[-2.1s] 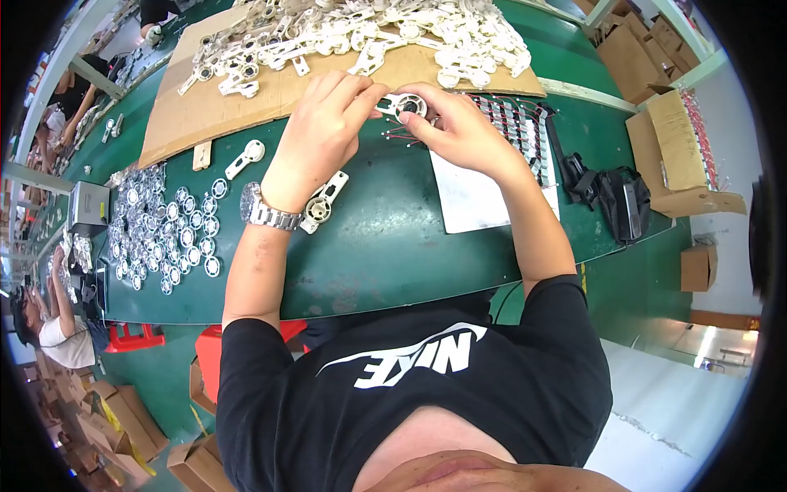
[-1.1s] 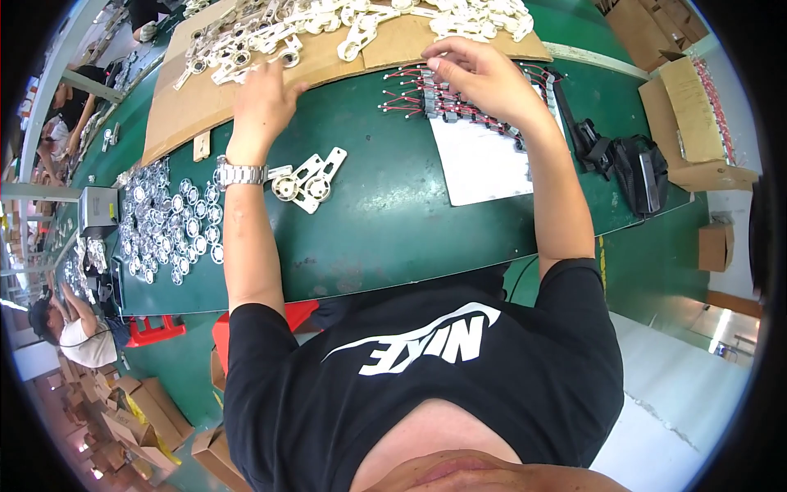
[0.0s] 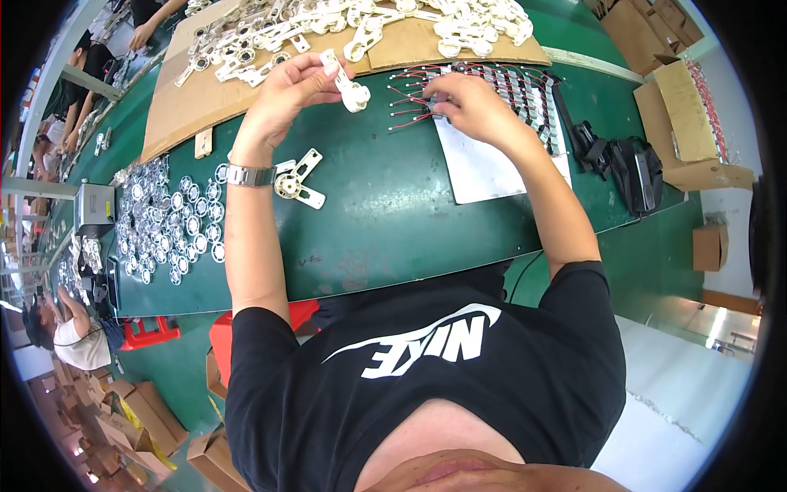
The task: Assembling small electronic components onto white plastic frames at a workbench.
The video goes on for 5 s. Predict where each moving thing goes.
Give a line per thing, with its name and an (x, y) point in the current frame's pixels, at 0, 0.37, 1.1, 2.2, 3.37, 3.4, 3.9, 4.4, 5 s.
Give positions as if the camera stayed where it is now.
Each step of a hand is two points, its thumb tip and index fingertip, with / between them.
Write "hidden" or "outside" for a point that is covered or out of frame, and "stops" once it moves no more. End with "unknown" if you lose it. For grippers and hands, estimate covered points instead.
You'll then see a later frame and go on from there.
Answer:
white plastic frame: (346, 82) (347, 87) (343, 61) (355, 66) (363, 65) (361, 65) (365, 75) (369, 76) (381, 72)
small motor with red wires: (438, 101) (433, 108) (410, 82) (420, 63) (406, 70) (404, 72) (404, 80) (403, 83) (398, 85)
left hand: (335, 69)/(346, 66) (336, 72)/(345, 69) (316, 50)/(335, 42) (337, 54)/(336, 66) (366, 62)/(362, 67) (374, 62)/(369, 66) (379, 69)/(372, 72) (379, 73)/(369, 77) (370, 74)/(361, 77)
right hand: (437, 108)/(431, 97) (433, 119)/(428, 104) (398, 97)/(401, 78) (411, 69)/(428, 72) (402, 81)/(404, 69) (409, 79)/(411, 67) (404, 94)/(392, 70) (398, 96)/(385, 77) (395, 87)/(373, 76)

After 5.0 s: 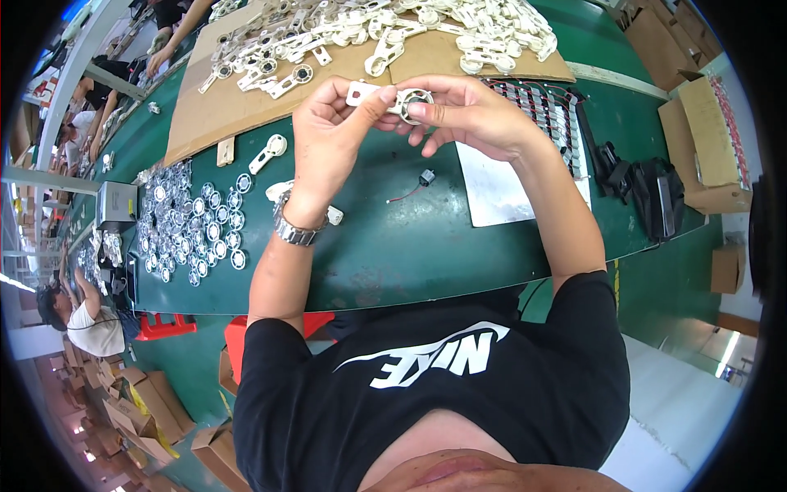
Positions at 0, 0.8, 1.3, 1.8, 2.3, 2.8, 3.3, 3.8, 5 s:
white plastic frame: (321, 188) (321, 188) (321, 188) (321, 188) (321, 188) (316, 161) (351, 90) (380, 83) (399, 92)
small motor with red wires: (427, 177) (427, 177) (427, 177) (427, 177) (427, 177) (423, 172) (408, 118) (429, 92) (411, 100)
left hand: (386, 96)/(377, 98) (380, 90)/(377, 94) (385, 92)/(377, 94) (388, 90)/(383, 93) (266, 75)/(243, 66) (323, 160)/(314, 152) (333, 75)/(353, 66) (359, 69)/(374, 58) (384, 92)/(388, 69)
right hand: (411, 110)/(391, 96) (406, 112)/(393, 95) (406, 99)/(390, 95) (401, 92)/(390, 88) (412, 124)/(398, 120) (431, 178)/(424, 167) (406, 123)/(401, 106) (425, 100)/(427, 82) (413, 108)/(414, 93)

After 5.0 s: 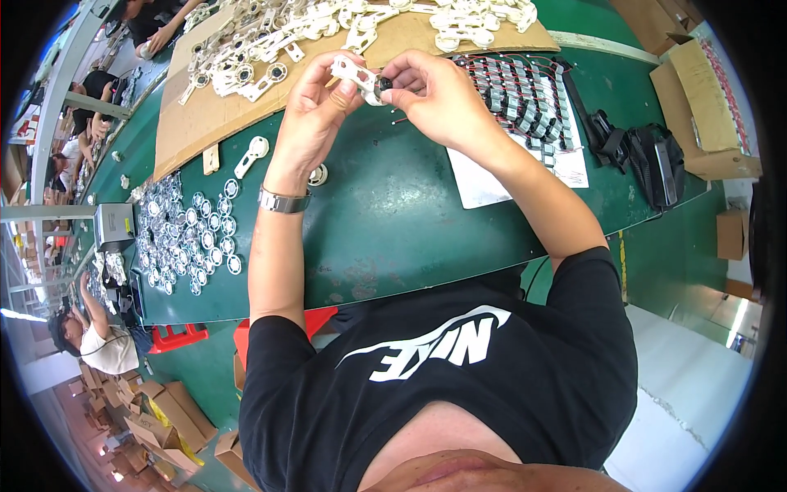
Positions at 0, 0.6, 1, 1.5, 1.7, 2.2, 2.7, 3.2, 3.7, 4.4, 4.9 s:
white plastic frame: (362, 80) (338, 72) (328, 84) (349, 87) (330, 80) (338, 79) (347, 82) (350, 85) hidden hidden hidden
small motor with red wires: (382, 86) (378, 78) (368, 94) (387, 92) (371, 88) (376, 87) (382, 90) (378, 95) hidden hidden hidden
left hand: (354, 81)/(356, 57) (350, 80)/(355, 50) (349, 79)/(362, 54) (361, 88)/(375, 64) (341, 81)/(349, 54) (330, 80)/(344, 53) (339, 83)/(353, 58) (354, 88)/(365, 63) (220, 45)/(185, 41) (249, 59)/(241, 48) (307, 41)/(285, 59)
right hand: (386, 93)/(386, 78) (383, 84)/(384, 64) (386, 92)/(361, 74) (396, 90)/(379, 77) (378, 89)/(360, 76) (376, 92)/(363, 70) (376, 92)/(360, 84) (377, 85)/(360, 90) (394, 74)/(380, 82) (416, 74)/(412, 78) (430, 67)/(426, 69)

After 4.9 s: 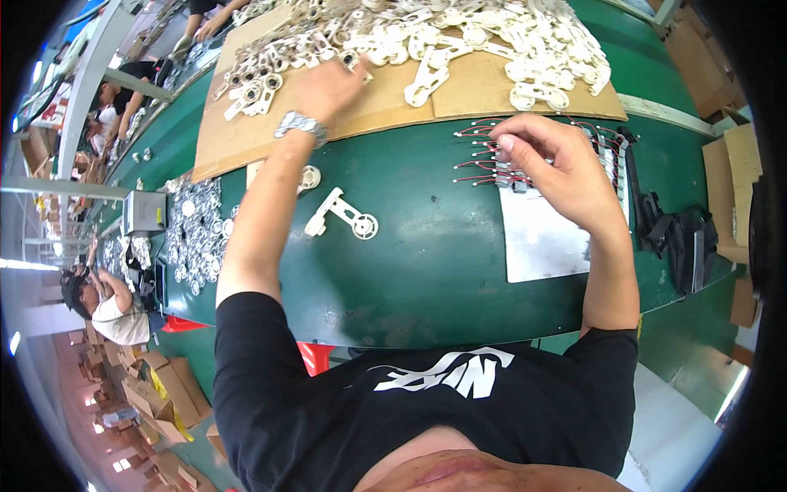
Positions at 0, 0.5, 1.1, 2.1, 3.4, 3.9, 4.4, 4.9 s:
white plastic frame: (305, 180) (305, 180) hidden (307, 171) hidden (407, 135) (397, 145) (399, 130)
white plastic frame: (425, 81) (425, 81) (430, 78) (413, 201) stops
small motor with red wires: hidden hidden hidden hidden hidden hidden (526, 155) (517, 139)
left hand: (365, 63)/(339, 78) (248, 68)/(222, 71) (426, 80)/(387, 67) (305, 186)/(301, 173) (409, 150)/(405, 133) (405, 155)/(408, 133) (377, 167)/(387, 135) (375, 141)/(382, 113)
right hand: (506, 143)/(499, 140) (558, 146)/(549, 135) (691, 175)/(679, 147) (630, 213)/(614, 175) (565, 157)/(548, 138) (549, 172)/(549, 147) (527, 172)/(530, 155) (527, 157)/(515, 132)

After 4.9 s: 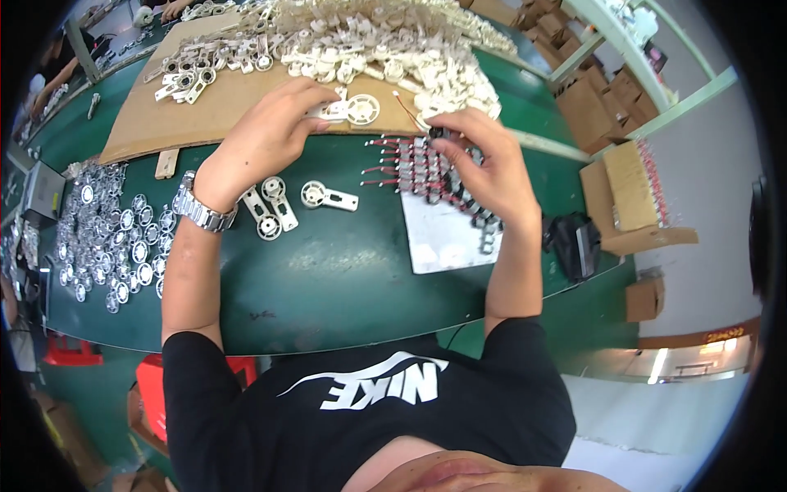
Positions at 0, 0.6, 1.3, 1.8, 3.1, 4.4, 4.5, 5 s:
white plastic frame: (347, 111) (368, 134) (371, 138) (375, 150) (384, 157) (377, 150) (382, 153) (388, 158)
small motor with red wires: (437, 132) (419, 132) (412, 138) (428, 135) (395, 163) (390, 152) (393, 156) (400, 162)
left hand: (318, 122)/(331, 99) (336, 132)/(358, 118) (338, 139)/(360, 124) (343, 147)/(366, 135) (355, 180)/(366, 159) (344, 150)/(371, 134) (345, 154)/(373, 137) (348, 159)/(385, 142)
right hand: (443, 146)/(437, 125) (427, 141)/(420, 125) (430, 158)/(418, 142) (445, 153)/(436, 128) (401, 171)/(400, 155) (385, 160)/(391, 140) (391, 157)/(389, 139) (385, 160)/(371, 150)

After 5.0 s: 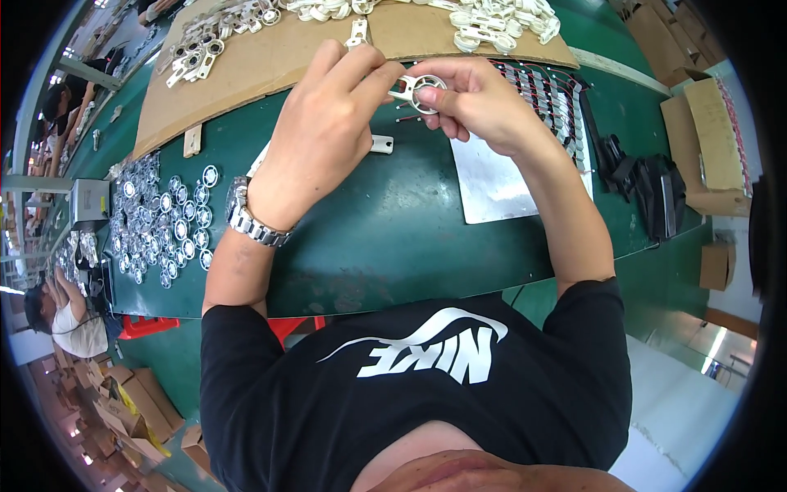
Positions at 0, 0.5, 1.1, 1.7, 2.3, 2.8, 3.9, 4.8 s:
white plastic frame: (375, 144) (375, 144) (375, 144) (367, 141) (366, 66) (358, 62) (375, 60) (392, 77)
small motor with red wires: hidden hidden hidden (453, 120) (445, 114) (425, 135) (424, 97) (411, 78)
left hand: (359, 101)/(397, 72) (355, 91)/(388, 66) (344, 90)/(380, 63) (366, 148)/(374, 126) (364, 56)/(366, 49) (344, 43)/(351, 45) (357, 41)/(366, 50) (379, 57)/(384, 68)
right hand: (410, 94)/(396, 83) (415, 98)/(395, 81) (416, 95)/(401, 77) (465, 71)/(455, 63) (450, 119)/(454, 109) (435, 134)/(436, 117) (424, 104)/(423, 88) (431, 78)/(419, 51)

